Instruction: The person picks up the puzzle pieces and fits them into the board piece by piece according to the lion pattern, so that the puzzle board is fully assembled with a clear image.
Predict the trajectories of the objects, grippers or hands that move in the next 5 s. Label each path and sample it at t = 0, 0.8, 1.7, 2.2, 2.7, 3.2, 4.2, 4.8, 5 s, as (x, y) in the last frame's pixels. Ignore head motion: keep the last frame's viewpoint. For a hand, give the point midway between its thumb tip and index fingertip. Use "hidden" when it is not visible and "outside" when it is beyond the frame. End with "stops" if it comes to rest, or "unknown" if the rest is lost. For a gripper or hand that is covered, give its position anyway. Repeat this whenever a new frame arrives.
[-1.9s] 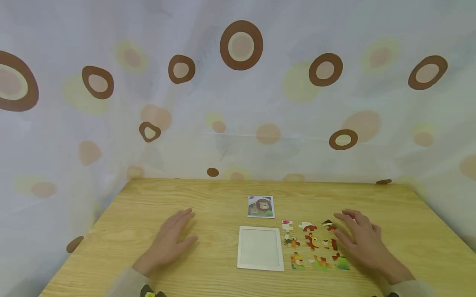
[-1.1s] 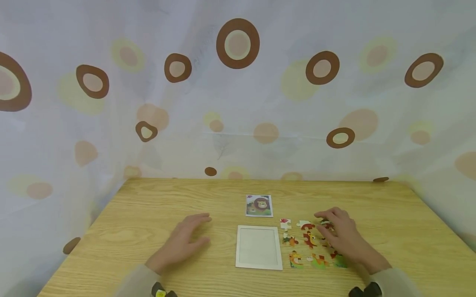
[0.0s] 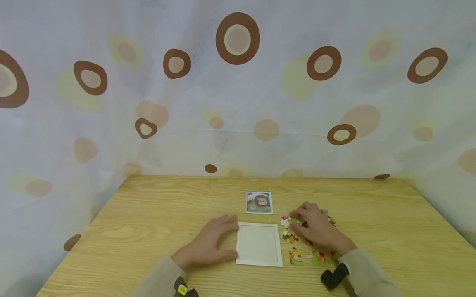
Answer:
white puzzle piece with pink logo: (285, 221) (286, 220) (264, 222) (254, 226) (248, 227) stops
right hand: (292, 218) (290, 218) (269, 218) (259, 220) (253, 221) (251, 222) (253, 225) (273, 218) (284, 212)

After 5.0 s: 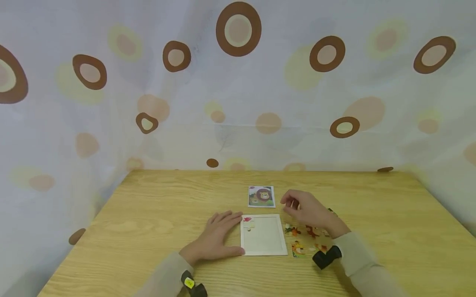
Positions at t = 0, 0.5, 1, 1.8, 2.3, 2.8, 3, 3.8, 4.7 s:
white puzzle piece with top of mane: (309, 216) (309, 216) (308, 215) (297, 207) (278, 210) (261, 220) stops
right hand: (286, 205) (308, 209) (307, 213) (296, 206) (279, 206) (265, 213) (263, 215) (262, 216) (275, 212)

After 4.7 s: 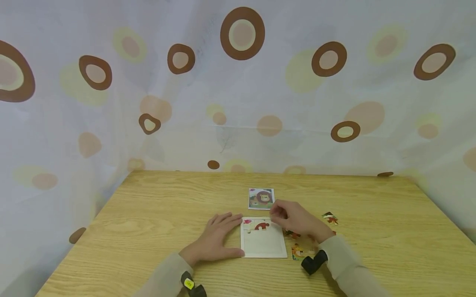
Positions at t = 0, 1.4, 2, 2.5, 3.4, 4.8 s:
corner puzzle piece with dark leaves and mane: (330, 218) (329, 217) (328, 211) (312, 201) (275, 222) (272, 225)
right hand: (275, 214) (331, 217) (326, 207) (315, 198) (279, 215) (277, 216)

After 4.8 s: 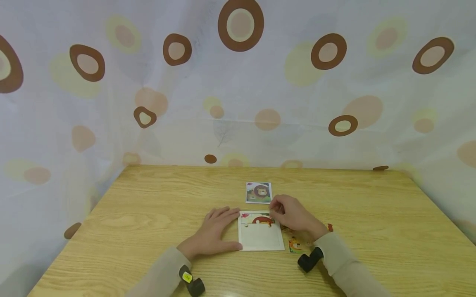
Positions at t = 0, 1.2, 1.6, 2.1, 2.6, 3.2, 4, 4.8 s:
puzzle piece with foliage and orange patch: (286, 228) (287, 223) (282, 218) (262, 224) (250, 228) stops
right hand: (274, 210) (291, 221) (286, 212) (266, 216) (256, 221) (252, 224) (252, 224) (300, 208)

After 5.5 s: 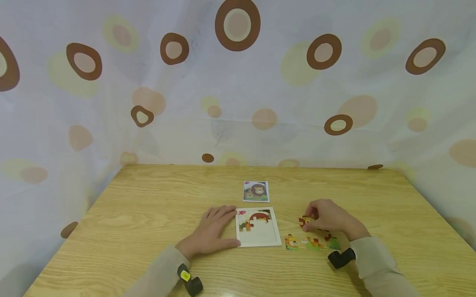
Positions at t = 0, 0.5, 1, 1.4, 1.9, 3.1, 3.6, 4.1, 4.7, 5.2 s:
puzzle piece with mane and half lion face: (305, 222) (305, 221) (297, 214) (287, 214) (271, 218) (255, 225) stops
right hand: (306, 221) (308, 222) (298, 213) (291, 207) (273, 210) (258, 221) (257, 222) (256, 223) (274, 213) (302, 210)

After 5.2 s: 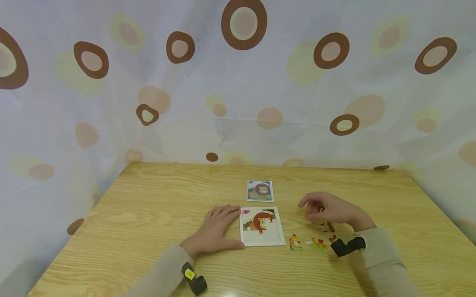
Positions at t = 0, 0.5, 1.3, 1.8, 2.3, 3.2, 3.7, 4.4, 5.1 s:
edge puzzle piece with lion cheek and mane: (327, 227) (327, 227) (325, 222) (307, 210) (284, 212) (270, 223) stops
right hand: (307, 210) (326, 219) (328, 220) (310, 207) (288, 209) (275, 218) (274, 221) (273, 222) (290, 227)

